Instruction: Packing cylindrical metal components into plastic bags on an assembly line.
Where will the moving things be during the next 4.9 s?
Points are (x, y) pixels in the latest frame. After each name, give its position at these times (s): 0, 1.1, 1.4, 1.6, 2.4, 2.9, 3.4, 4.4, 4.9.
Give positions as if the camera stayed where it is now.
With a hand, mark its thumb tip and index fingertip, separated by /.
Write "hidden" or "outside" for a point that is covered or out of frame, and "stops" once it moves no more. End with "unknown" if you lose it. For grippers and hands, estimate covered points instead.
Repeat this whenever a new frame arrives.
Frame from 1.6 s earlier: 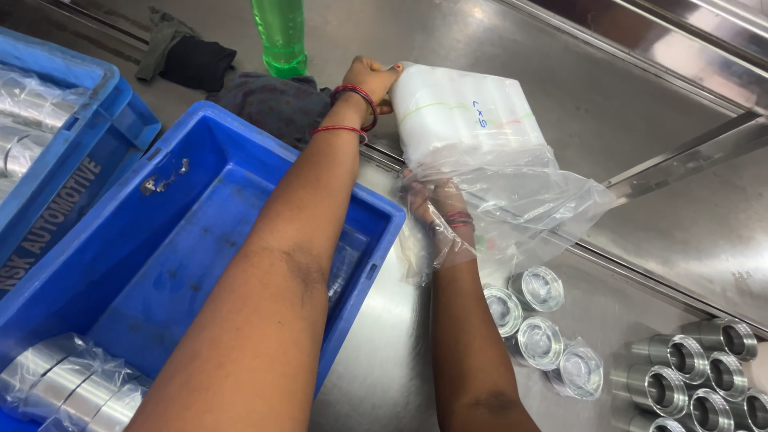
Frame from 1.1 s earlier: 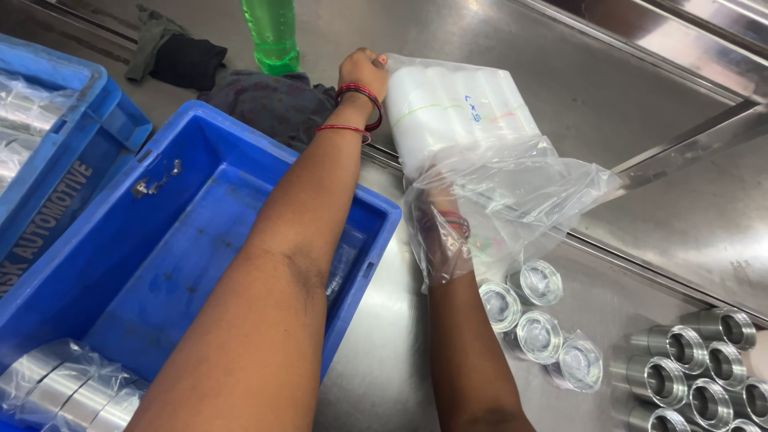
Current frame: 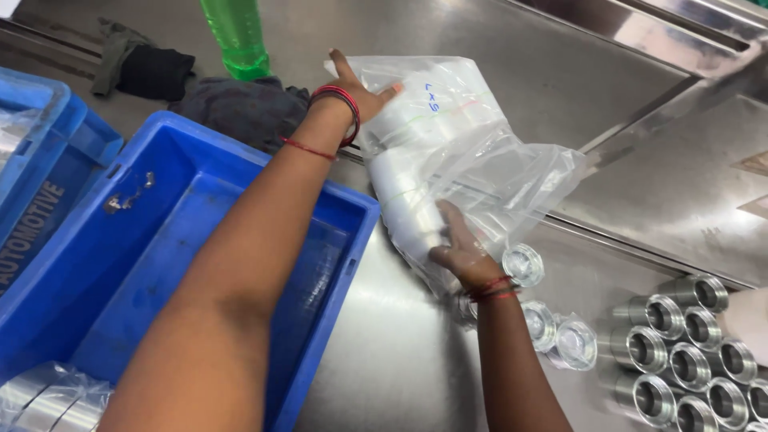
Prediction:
large clear plastic sack of bag bundles: (456, 156) (461, 140) (461, 142) (460, 143) (461, 153) (422, 246) stops
stack of small plastic bags: (410, 210) (420, 198) (424, 199) (429, 212) (439, 271) (559, 362) outside outside outside
left hand: (397, 96)/(329, 47) (424, 204)/(407, 105) (414, 219)/(417, 127) (414, 218)/(416, 131) (419, 222)/(423, 140) (514, 343)/(493, 330) outside outside outside/(492, 427)
right hand: (431, 251)/(440, 202) (404, 221)/(434, 214) (408, 218)/(431, 214) (417, 233)/(439, 229) (442, 297)/(461, 284) (560, 423)/(575, 389) outside outside outside

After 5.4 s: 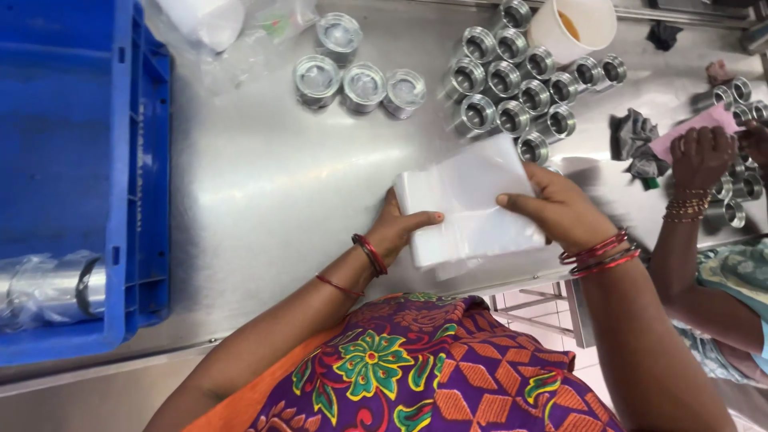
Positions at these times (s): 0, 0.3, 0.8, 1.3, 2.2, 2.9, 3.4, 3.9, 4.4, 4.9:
stack of small plastic bags: (468, 206) (480, 208) (453, 203) (386, 221) (394, 210) stops
metal cylinder: (527, 169) (527, 169) (527, 169) (527, 169) (504, 211) (484, 189) (488, 183) (469, 127) stops
metal cylinder: (558, 174) (558, 174) (558, 174) (558, 174) (558, 174) (558, 174) (558, 174) (565, 173) (519, 198) (478, 195)
left hand: (439, 218)/(415, 186) (431, 219)/(437, 204) (387, 203)/(405, 191) (314, 261)/(350, 238) (458, 201)/(458, 197) (486, 182)/(485, 177) (472, 194)/(473, 176) (459, 208)/(454, 208) (502, 189)/(510, 181) (474, 205)/(471, 176)
right hand: (500, 201)/(494, 176) (522, 210)/(512, 192) (480, 200)/(478, 181) (467, 224)/(429, 214) (505, 229)/(504, 191) (479, 191)/(486, 179) (482, 200)/(490, 180) (542, 184)/(583, 147) (510, 208)/(494, 182) (468, 203)/(476, 192)

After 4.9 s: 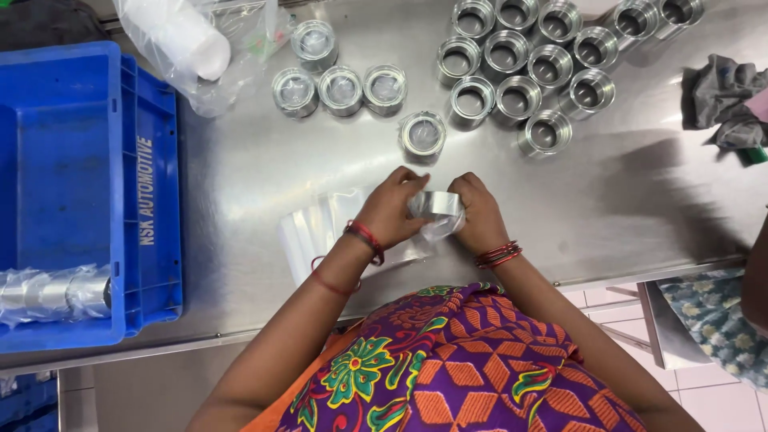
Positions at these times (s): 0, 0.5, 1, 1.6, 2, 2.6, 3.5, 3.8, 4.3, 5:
metal cylinder: (437, 205) (465, 172) (386, 117) stops
metal cylinder: (546, 132) (546, 132) (532, 137) (471, 209) (433, 203) (452, 179) (427, 149) stops
metal cylinder: (472, 101) (472, 101) (472, 101) (472, 101) (472, 101) (472, 101) (473, 186) (467, 205) (436, 204) (452, 192)
left hand: (432, 217)/(430, 185) (410, 219)/(409, 198) (423, 218)/(420, 216) (447, 198)/(447, 193) (423, 218)/(419, 191) (393, 241)/(398, 232) (417, 210)/(412, 205) (435, 209)/(431, 207) (427, 215)/(425, 193) (396, 235)/(401, 228)
right hand: (441, 209)/(451, 196) (475, 191)/(469, 175) (506, 160)/(545, 118) (453, 232)/(447, 185) (435, 217)/(442, 196) (462, 205)/(456, 178) (467, 209)/(465, 163) (461, 214)/(458, 189) (435, 211)/(448, 197) (461, 213)/(456, 195)

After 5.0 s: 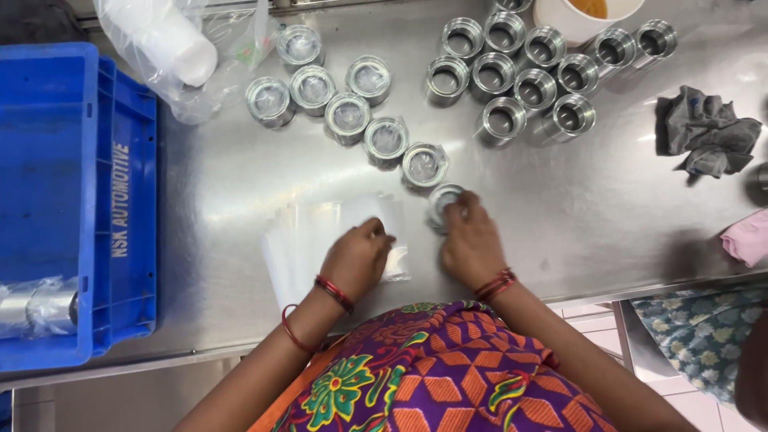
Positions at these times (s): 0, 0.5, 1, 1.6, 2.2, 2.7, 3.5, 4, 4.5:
metal cylinder: (386, 139) (386, 139) (386, 139) (386, 139) (378, 119) (378, 132) (317, 130) stops
metal cylinder: (424, 166) (424, 166) (424, 166) (424, 166) (424, 166) (417, 111) (348, 95) stops
metal cylinder: (446, 206) (445, 162) (445, 162) (445, 162) (445, 162) (415, 161) (362, 147) stops
metal cylinder: (502, 120) (494, 123) (473, 211) (429, 219) (493, 183) (450, 142) (393, 110) stops
metal cylinder: (445, 79) (445, 79) (445, 79) (445, 79) (445, 79) (445, 79) (445, 122) (460, 211) (439, 189)
left hand: (390, 247)/(395, 240) (414, 230)/(412, 228) (426, 215)/(427, 208) (418, 232)/(420, 203) (406, 178)/(407, 136) (361, 139)/(373, 95) (389, 218)/(388, 222) (430, 207)/(427, 203) (414, 214)/(416, 180)
right hand: (455, 227)/(450, 209) (482, 155)/(499, 103) (462, 217)/(468, 195) (439, 219)/(442, 207) (480, 211)/(500, 173) (421, 195)/(439, 102) (455, 153)/(448, 106) (448, 221)/(442, 195) (442, 197)/(443, 184)

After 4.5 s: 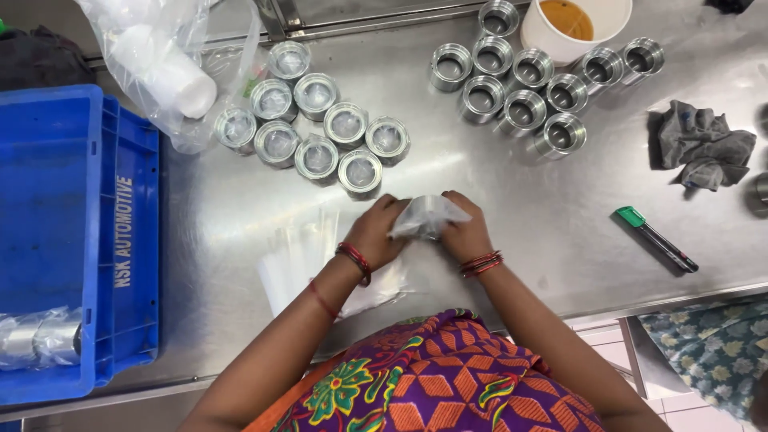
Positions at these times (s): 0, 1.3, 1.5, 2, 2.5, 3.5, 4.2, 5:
metal cylinder: (388, 139) (388, 139) (388, 139) (388, 139) (388, 139) (388, 139) (388, 139) (386, 121)
metal cylinder: (427, 217) (448, 136) stops
metal cylinder: (563, 134) (564, 143) (502, 202) (439, 231) (433, 220) (362, 34) stops
metal cylinder: (523, 112) (523, 112) (523, 112) (523, 112) (523, 112) (529, 181) (436, 230) (459, 182)
left hand: (410, 238)/(411, 205) (427, 238)/(426, 236) (427, 225)/(425, 220) (439, 208)/(438, 204) (417, 223)/(422, 208) (425, 236)/(423, 232) (424, 227)/(425, 222) (402, 169)/(413, 131)
right hand: (438, 220)/(439, 207) (537, 162)/(601, 115) (491, 222)/(511, 159) (428, 259)/(428, 206) (441, 253)/(436, 218) (520, 210)/(523, 164) (422, 232)/(424, 209) (448, 211)/(479, 146)

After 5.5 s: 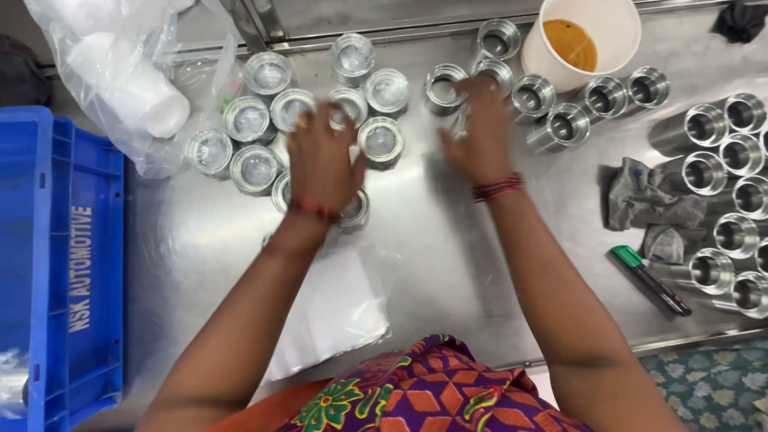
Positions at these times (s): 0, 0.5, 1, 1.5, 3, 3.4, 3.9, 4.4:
metal cylinder: (470, 118) (434, 223) (437, 272) (422, 253) (410, 175) stops
metal cylinder: (445, 88) (445, 88) (445, 88) (445, 88) (467, 243) (427, 253) (435, 246) (431, 212)
left hand: (358, 163)/(346, 134) (383, 255)/(381, 254) (422, 262)/(422, 258) (408, 249)/(410, 233) (425, 277)/(423, 271) (412, 269)/(412, 254) (428, 257)/(421, 240) (388, 299)/(388, 296)
right hand: (439, 136)/(461, 85) (428, 238)/(448, 173) (422, 304)/(411, 238) (425, 272)/(425, 242) (452, 283)/(444, 229) (422, 261)/(427, 243) (433, 261)/(444, 251) (505, 183)/(523, 137)

